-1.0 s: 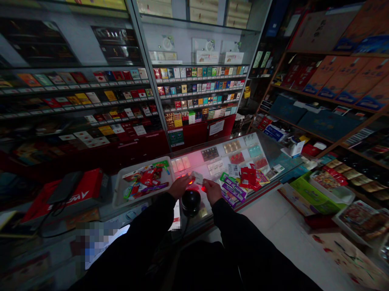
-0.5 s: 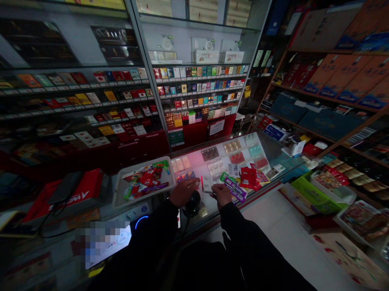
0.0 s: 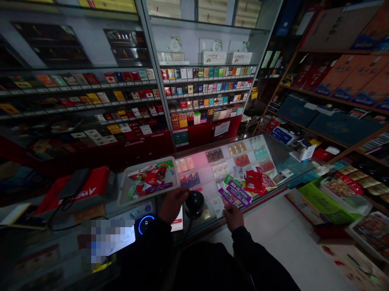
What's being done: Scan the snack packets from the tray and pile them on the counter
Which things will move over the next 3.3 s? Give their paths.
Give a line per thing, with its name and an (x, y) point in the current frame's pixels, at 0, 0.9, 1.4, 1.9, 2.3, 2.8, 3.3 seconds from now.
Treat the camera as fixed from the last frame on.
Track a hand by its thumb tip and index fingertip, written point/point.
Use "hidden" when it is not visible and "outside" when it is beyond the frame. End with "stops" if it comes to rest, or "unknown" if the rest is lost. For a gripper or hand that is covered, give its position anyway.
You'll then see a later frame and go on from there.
slim red and blue snack packet: hidden hidden hidden hidden (154, 177) (169, 176) (170, 176)
right hand: (225, 211)/(226, 209) (229, 213)/(229, 213) (233, 217)/(233, 220) (228, 208)/(227, 207) (198, 184)/(198, 177) (181, 173)/(179, 170) (182, 172)/(183, 167)

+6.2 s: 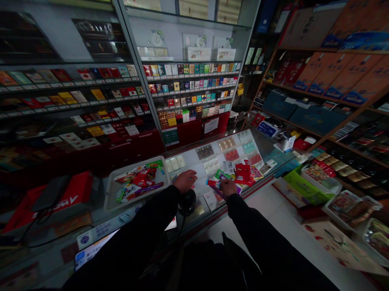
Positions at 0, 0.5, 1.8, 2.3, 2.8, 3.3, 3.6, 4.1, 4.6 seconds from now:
slim red and blue snack packet: (213, 184) (216, 192) hidden hidden hidden hidden hidden hidden hidden
square red snack packet: hidden hidden hidden (136, 179) (137, 177) (152, 168) (168, 167) (179, 173) (184, 180)

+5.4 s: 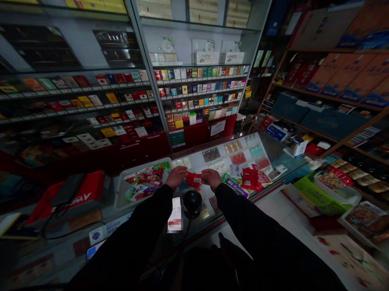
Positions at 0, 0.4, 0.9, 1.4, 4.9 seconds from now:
square red snack packet: (194, 180) (200, 179) (217, 181) (233, 184) (233, 184)
long purple snack packet: (145, 193) (145, 193) (145, 193) (145, 193) (144, 181)
left hand: (190, 174)/(187, 170) (194, 172)/(192, 168) (188, 175)/(186, 173) (183, 177)/(180, 175) (138, 180)/(137, 184)
right hand: (200, 176)/(203, 173) (208, 175)/(211, 172) unknown

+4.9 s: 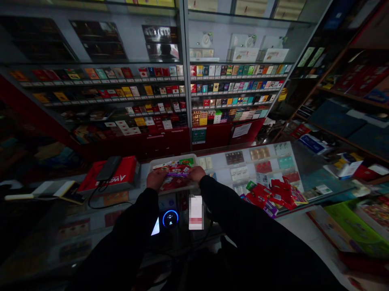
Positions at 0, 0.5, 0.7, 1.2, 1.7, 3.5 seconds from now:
long purple snack packet: (177, 174) (188, 173) (199, 174) (214, 181) (216, 185) (254, 205)
left hand: (168, 171)/(166, 175) (178, 170)/(176, 167) (186, 171)/(185, 168) (199, 176)/(197, 173) (199, 179)/(200, 175) (220, 184)/(217, 182)
right hand: (188, 178)/(187, 175) (197, 172)/(198, 169) (209, 174)/(211, 171) (222, 182)/(223, 179) (225, 187)/(224, 184) (266, 212)/(265, 212)

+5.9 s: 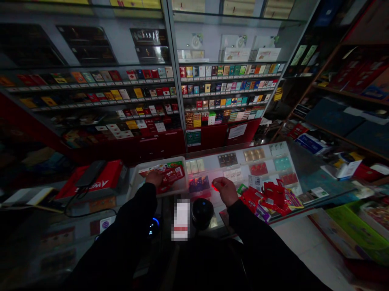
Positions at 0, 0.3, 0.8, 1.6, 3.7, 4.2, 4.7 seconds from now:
dark red rectangular snack packet: hidden (175, 170) (193, 176) (200, 189) (274, 191) hidden hidden
right hand: (214, 183)/(213, 183) (202, 175)/(202, 171) (209, 175)/(210, 170) (215, 190)/(213, 185) (275, 196)/(279, 195) (250, 181)/(250, 181) (228, 177)/(227, 176)

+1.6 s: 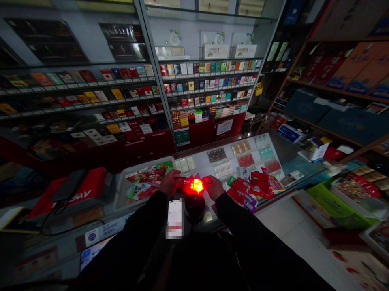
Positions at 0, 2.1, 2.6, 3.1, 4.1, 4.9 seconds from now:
dark red rectangular snack packet: (190, 186) (259, 179) hidden hidden hidden hidden
red and yellow packet with white back: hidden hidden hidden hidden (174, 164) (188, 168)
left hand: (181, 180)/(181, 174) (179, 178)/(179, 176) (146, 174)/(145, 173) (139, 179)/(137, 179) (171, 168)/(172, 167) (185, 168)/(186, 169)
right hand: (205, 186)/(203, 181) (260, 184)/(264, 183) (237, 173)/(237, 172) (216, 171)/(215, 171) (184, 166)/(184, 165) (188, 167)/(190, 167)

